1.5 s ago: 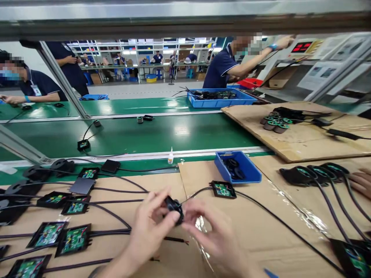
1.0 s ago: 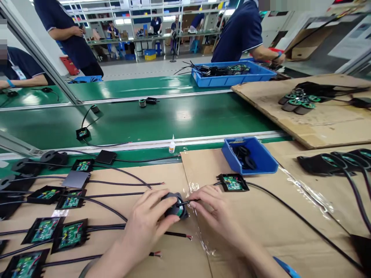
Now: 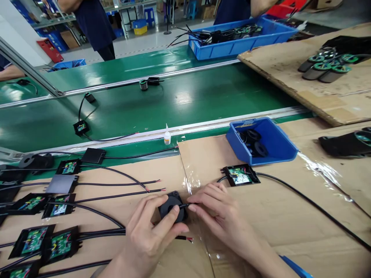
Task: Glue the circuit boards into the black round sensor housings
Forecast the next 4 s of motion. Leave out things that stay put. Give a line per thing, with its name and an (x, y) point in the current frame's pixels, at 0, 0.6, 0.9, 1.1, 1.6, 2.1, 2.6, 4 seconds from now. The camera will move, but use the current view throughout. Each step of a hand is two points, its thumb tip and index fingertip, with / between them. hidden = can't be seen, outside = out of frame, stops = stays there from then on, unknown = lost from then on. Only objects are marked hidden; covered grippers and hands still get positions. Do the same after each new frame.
black round sensor housing with cabled circuit box: (173, 209) (174, 206) (175, 206) (175, 206) (175, 217) (175, 240) (171, 244) (170, 236)
black ring-shaped cap: (170, 209) (173, 207) (173, 207) (173, 206) (174, 216) (173, 238) (170, 240) (168, 233)
left hand: (182, 222)/(179, 208) (177, 214)/(180, 208) (192, 236)/(181, 208) (182, 225)/(181, 206) (172, 225)/(186, 221) (182, 240)/(192, 218) (182, 247)/(187, 226) (177, 233)/(183, 221)
right hand: (192, 202)/(189, 205) (194, 204)/(187, 205) (197, 204)/(187, 204) (197, 202)/(188, 203) (183, 234)/(172, 203) (181, 258)/(170, 205) (170, 263)/(161, 210) (166, 254)/(160, 212)

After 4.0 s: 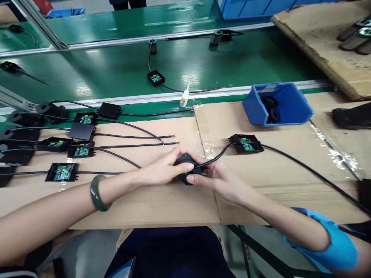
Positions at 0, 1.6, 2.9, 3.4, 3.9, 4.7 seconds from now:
black round sensor housing with cabled circuit box: (187, 168) (192, 189) (188, 194) (186, 196) (184, 199) (186, 201)
black ring-shaped cap: (185, 166) (192, 189) (187, 194) (187, 194) (183, 197) (186, 198)
left hand: (195, 164)/(198, 160) (200, 184)/(201, 179) (188, 172)/(199, 180) (192, 200)/(197, 178) (192, 194)/(195, 192) (193, 192)/(192, 197)

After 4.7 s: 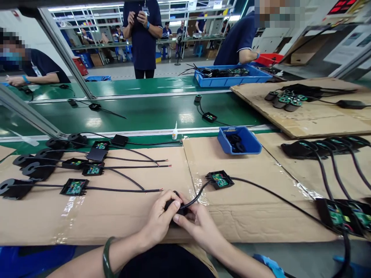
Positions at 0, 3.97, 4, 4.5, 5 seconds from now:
black round sensor housing with cabled circuit box: hidden (216, 163) (207, 168) (187, 180) (163, 189)
left hand: (180, 199)/(180, 207) (204, 185)/(203, 145) (202, 188)/(200, 147) (193, 193)/(190, 176) (165, 199)/(167, 180)
right hand: (172, 215)/(168, 201) (220, 172)/(212, 154) (212, 176)/(203, 157) (253, 222)/(256, 197) unknown

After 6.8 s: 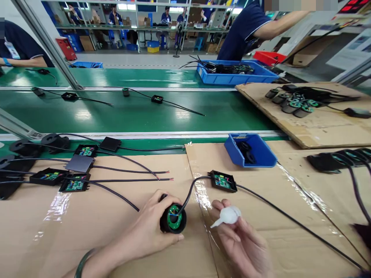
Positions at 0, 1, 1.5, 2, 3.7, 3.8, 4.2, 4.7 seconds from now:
black round sensor housing with cabled circuit box: (174, 219) (178, 211) (178, 207) (181, 209) (183, 209) (181, 212) (187, 232) (187, 236)
small white glue bottle: (228, 216) (226, 215) (229, 240) (217, 239) (226, 246) (230, 242) (251, 226) (243, 237)
left hand: (180, 241)/(182, 211) (186, 205)/(184, 216) (190, 211)/(187, 217) (193, 213)/(190, 218) (194, 213)/(192, 224) (192, 209)/(191, 220) (206, 264)/(202, 227) outside/(204, 233)
right hand: (235, 217)/(225, 204) (229, 210)/(222, 204) (216, 241)/(216, 227) (207, 239)/(207, 227) (208, 241)/(211, 230) unknown

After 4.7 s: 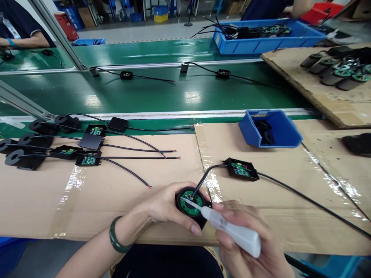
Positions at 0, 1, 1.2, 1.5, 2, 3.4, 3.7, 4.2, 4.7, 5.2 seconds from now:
black round sensor housing with cabled circuit box: (191, 205) (190, 207) (190, 203) (182, 190) (177, 180) (183, 176) (185, 176) (180, 177) (181, 176) (182, 174)
black ring-shaped cap: hidden hidden hidden hidden hidden hidden (247, 134) (161, 169) (179, 175) (180, 175)
small white glue bottle: (250, 205) (228, 226) (244, 222) (247, 141) (187, 115) stops
left hand: (204, 252)/(209, 203) (205, 251)/(208, 205) (201, 237)/(205, 198) (188, 209)/(193, 182) (182, 192)/(183, 169) (173, 181)/(179, 161) (177, 174)/(186, 153) (169, 175)/(175, 157) (176, 186)/(187, 183) (177, 186)/(188, 185)

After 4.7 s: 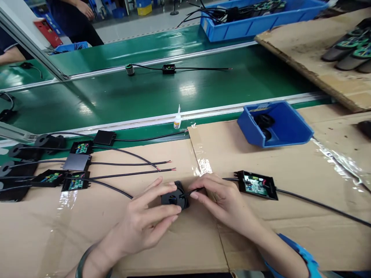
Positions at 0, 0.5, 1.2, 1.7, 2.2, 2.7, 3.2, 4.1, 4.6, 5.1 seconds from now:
black round sensor housing with cabled circuit box: (175, 198) (177, 195) (178, 195) (178, 193) (178, 204) (180, 215) (180, 212) (173, 213) (173, 217) (172, 216)
black ring-shaped cap: (172, 198) (174, 196) (175, 196) (175, 195) (176, 204) (179, 214) (180, 209) (172, 211) stops
left hand: (170, 212)/(181, 210) (172, 210)/(184, 210) (171, 206)/(184, 207) (176, 208)/(182, 208) (179, 215)/(180, 198) (181, 209)/(186, 184) (180, 204)/(187, 188) (180, 228)/(188, 196) (180, 214)/(186, 193) (180, 208)/(185, 198)
right hand: (193, 191)/(190, 192) (194, 191)/(191, 192) (195, 191)/(191, 194) (199, 191)/(193, 190) (187, 211)/(177, 185) (183, 217)/(174, 190) (182, 215)/(175, 187) (174, 221)/(165, 192) (172, 222)/(165, 194) (171, 220)/(166, 199)

